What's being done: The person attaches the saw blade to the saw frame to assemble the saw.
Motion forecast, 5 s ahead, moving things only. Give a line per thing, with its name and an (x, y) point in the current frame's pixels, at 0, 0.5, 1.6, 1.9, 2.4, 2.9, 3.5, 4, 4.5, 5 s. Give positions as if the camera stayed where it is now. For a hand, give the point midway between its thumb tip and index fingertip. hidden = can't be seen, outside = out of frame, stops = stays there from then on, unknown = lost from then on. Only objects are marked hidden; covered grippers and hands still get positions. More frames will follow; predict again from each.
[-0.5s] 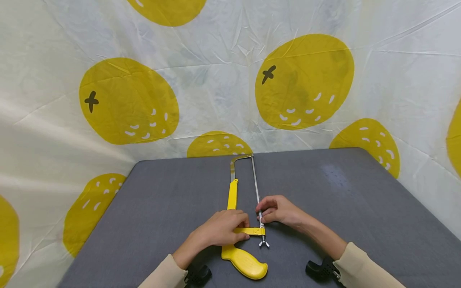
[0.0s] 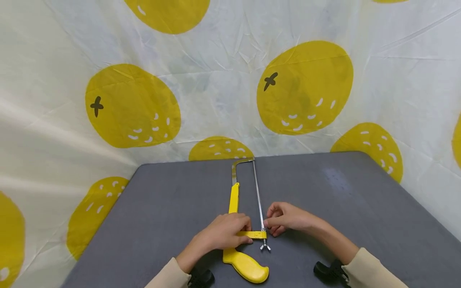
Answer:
right hand: (270, 223) (276, 252) (275, 256) (274, 255) (276, 254) (273, 255) (271, 254) (273, 253) stops

